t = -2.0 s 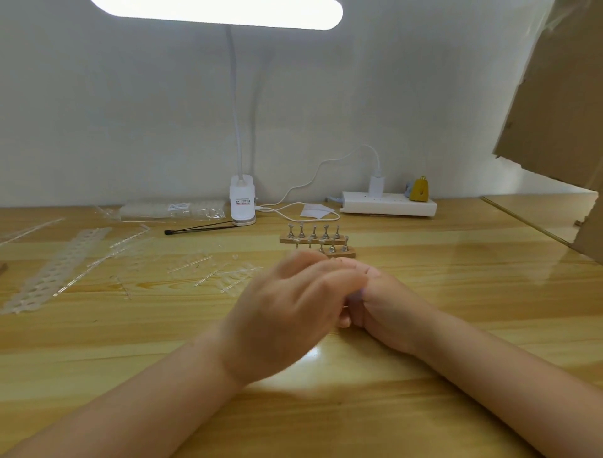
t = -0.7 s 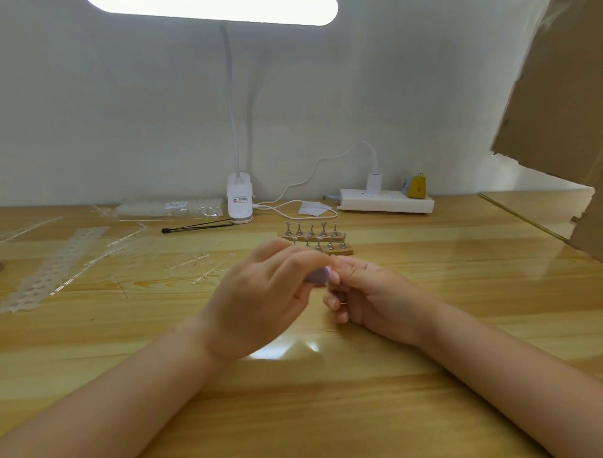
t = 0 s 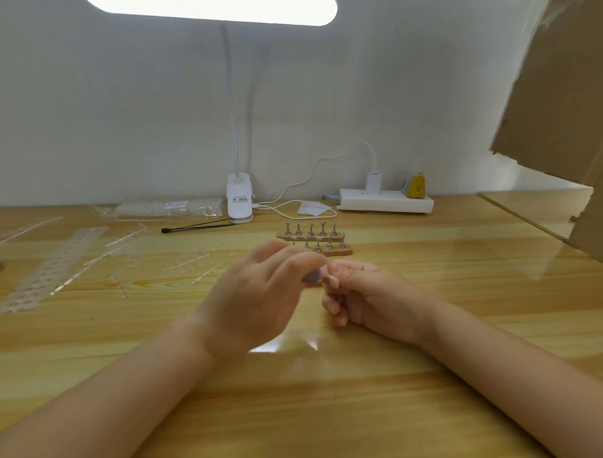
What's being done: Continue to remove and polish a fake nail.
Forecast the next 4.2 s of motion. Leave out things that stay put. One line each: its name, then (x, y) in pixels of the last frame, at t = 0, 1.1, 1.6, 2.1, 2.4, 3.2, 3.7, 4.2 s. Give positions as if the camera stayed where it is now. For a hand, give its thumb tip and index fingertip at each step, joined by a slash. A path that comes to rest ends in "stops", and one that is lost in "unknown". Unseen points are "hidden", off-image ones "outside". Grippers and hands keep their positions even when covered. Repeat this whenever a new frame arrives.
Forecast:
purple oval nail buffer: (312, 276) (320, 280) (317, 277) (315, 275) (327, 281) (303, 268) (352, 291) (312, 270)
clear fake nail: (332, 280) (329, 278) (328, 276) (328, 274) stops
left hand: (299, 274)/(326, 258) (303, 269)/(329, 258) (324, 283)/(354, 276) (302, 277)/(324, 256) (312, 281)/(336, 266) (302, 268)/(314, 249) (337, 282)/(360, 259) (303, 276)/(324, 247)
right hand: (319, 270)/(328, 286) (318, 273)/(321, 281) (316, 275)/(305, 281) (322, 267)/(323, 280) (319, 270)/(322, 280) (326, 258)/(324, 272) (316, 273)/(306, 279) (324, 258)/(325, 274)

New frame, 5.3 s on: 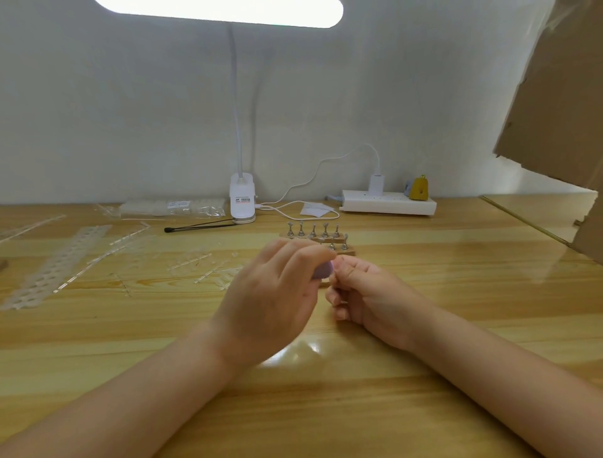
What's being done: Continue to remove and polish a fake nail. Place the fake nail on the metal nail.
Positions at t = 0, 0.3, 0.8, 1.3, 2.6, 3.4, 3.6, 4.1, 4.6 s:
purple oval nail buffer: (321, 270) (308, 267) (344, 280) (306, 267) (341, 287) (309, 270) (301, 272) (301, 285) (301, 298)
left hand: (318, 271)/(331, 250) (305, 275)/(319, 248) (332, 282)/(351, 258) (300, 273)/(317, 246) (322, 279)/(350, 256) (292, 272)/(322, 243) (293, 285)/(314, 240) (328, 281)/(331, 267) (293, 266)/(291, 251)
right hand: (327, 263)/(325, 276) (329, 260)/(329, 277) (322, 268)/(314, 275) (330, 258)/(331, 273) (324, 277)/(322, 282) (317, 268)/(333, 287) (334, 253)/(336, 272) (325, 260)/(320, 280) (343, 251)/(342, 276)

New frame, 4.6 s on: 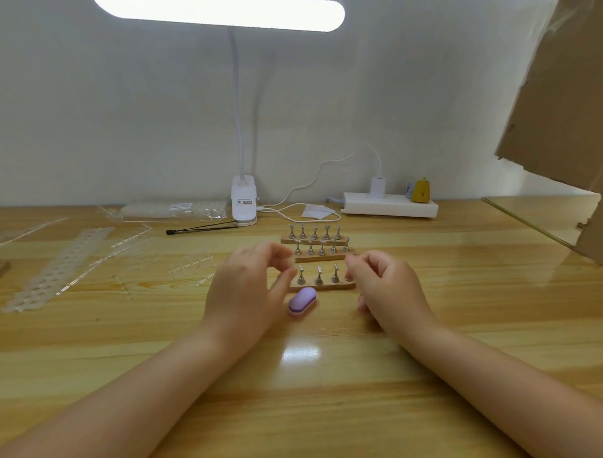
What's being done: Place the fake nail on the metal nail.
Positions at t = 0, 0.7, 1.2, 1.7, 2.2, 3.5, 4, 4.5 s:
clear fake nail: (336, 274) (342, 268) (343, 266) (320, 273) (320, 273) (324, 282) (321, 276) (335, 266)
left hand: (294, 269)/(292, 254) (282, 265)/(273, 250) (280, 260)/(271, 247) (326, 282)/(319, 267) (326, 279)/(323, 267) (329, 293)/(325, 275) (325, 284)/(321, 270) (317, 277)/(314, 259)
right hand: (344, 254)/(343, 279) (338, 267)/(339, 278) (339, 273)/(339, 279) (327, 280)/(317, 273) (325, 283)/(315, 275) (319, 285)/(319, 287) (322, 287)/(313, 280) (328, 275)/(330, 277)

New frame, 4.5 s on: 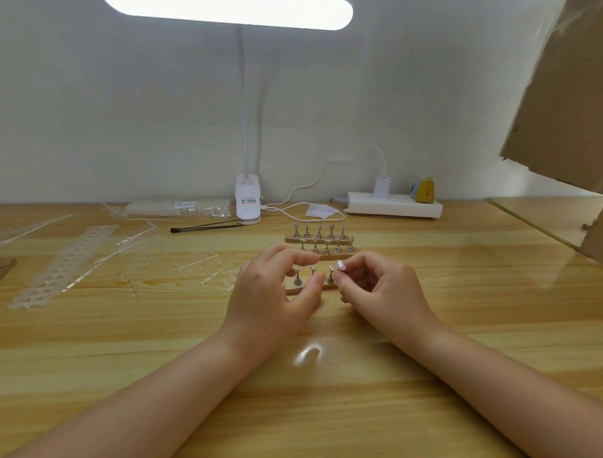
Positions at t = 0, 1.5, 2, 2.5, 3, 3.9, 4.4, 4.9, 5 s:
short strip of clear fake nails: (231, 278) (256, 264) (330, 257) (317, 260) (322, 264) (319, 264) (307, 259) hidden hidden
clear fake nail: hidden hidden hidden hidden hidden (330, 275) (342, 273) (333, 269) (340, 262)
left hand: (324, 276)/(320, 258) (248, 255)/(234, 275) (328, 275)/(323, 278) (323, 268)/(306, 233) (320, 274)/(317, 268) (321, 269)/(327, 274) (314, 257)/(314, 272) (293, 255)/(278, 247) (324, 279)/(303, 276)
right hand: (334, 275)/(336, 277) (344, 282)/(347, 294) (324, 268)/(318, 290) (326, 274)/(323, 282) (325, 274)/(324, 285) (332, 278)/(326, 288) (337, 272)/(342, 287) (337, 274)/(332, 280) (340, 269)/(337, 274)

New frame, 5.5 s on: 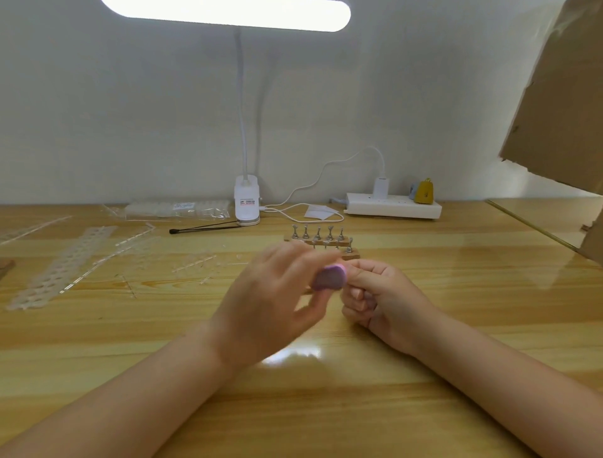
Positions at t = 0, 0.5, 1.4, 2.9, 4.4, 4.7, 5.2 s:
purple oval nail buffer: (329, 278) (349, 296) (335, 286) (347, 291) (331, 272) (343, 282) (323, 278)
clear fake nail: hidden hidden (341, 268) hidden hidden hidden (334, 280)
left hand: (326, 278)/(333, 252) (330, 283)/(341, 282) (321, 278)/(336, 272) (329, 286)/(349, 290) (318, 277)/(340, 274) (328, 285)/(349, 281) (306, 275)/(318, 268)
right hand: (333, 271)/(332, 279) (330, 276)/(343, 289) (327, 281)/(337, 289) (325, 276)/(331, 288) (323, 278)/(326, 292) (324, 282)/(329, 287) (331, 268)/(335, 285)

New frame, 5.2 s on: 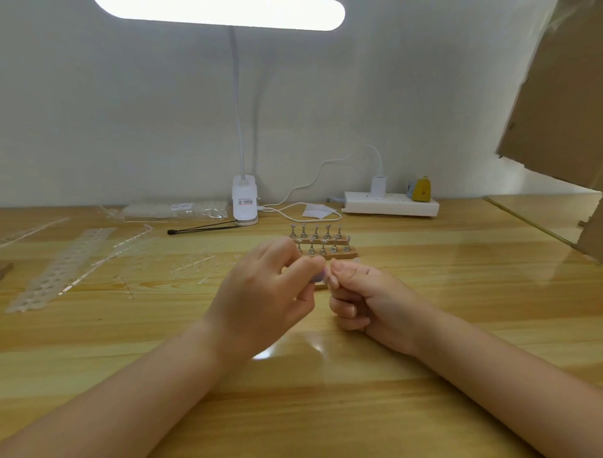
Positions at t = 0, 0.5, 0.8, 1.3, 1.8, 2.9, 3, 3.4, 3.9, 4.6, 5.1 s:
purple oval nail buffer: (318, 276) (336, 282) (348, 286) (324, 281) (342, 292) (340, 286) (328, 268) hidden hidden (305, 270) (304, 269)
left hand: (303, 273)/(315, 266) (331, 288)/(354, 278) (332, 288)/(354, 280) (304, 277)/(320, 271) (326, 278)/(343, 271) (328, 279)/(348, 281) (308, 271)/(330, 269) (303, 273)/(322, 269) (329, 286)/(351, 276) (300, 271)/(307, 261) (302, 275)/(309, 258)
right hand: (328, 267)/(333, 284) (320, 283)/(323, 287) (322, 276)/(330, 288) (330, 265)/(335, 279) (324, 286)/(331, 288) (324, 270)/(327, 284) (328, 267)/(337, 281) (329, 261)/(337, 281) (320, 273)/(329, 283) (326, 277)/(332, 275) (327, 273)/(323, 280)

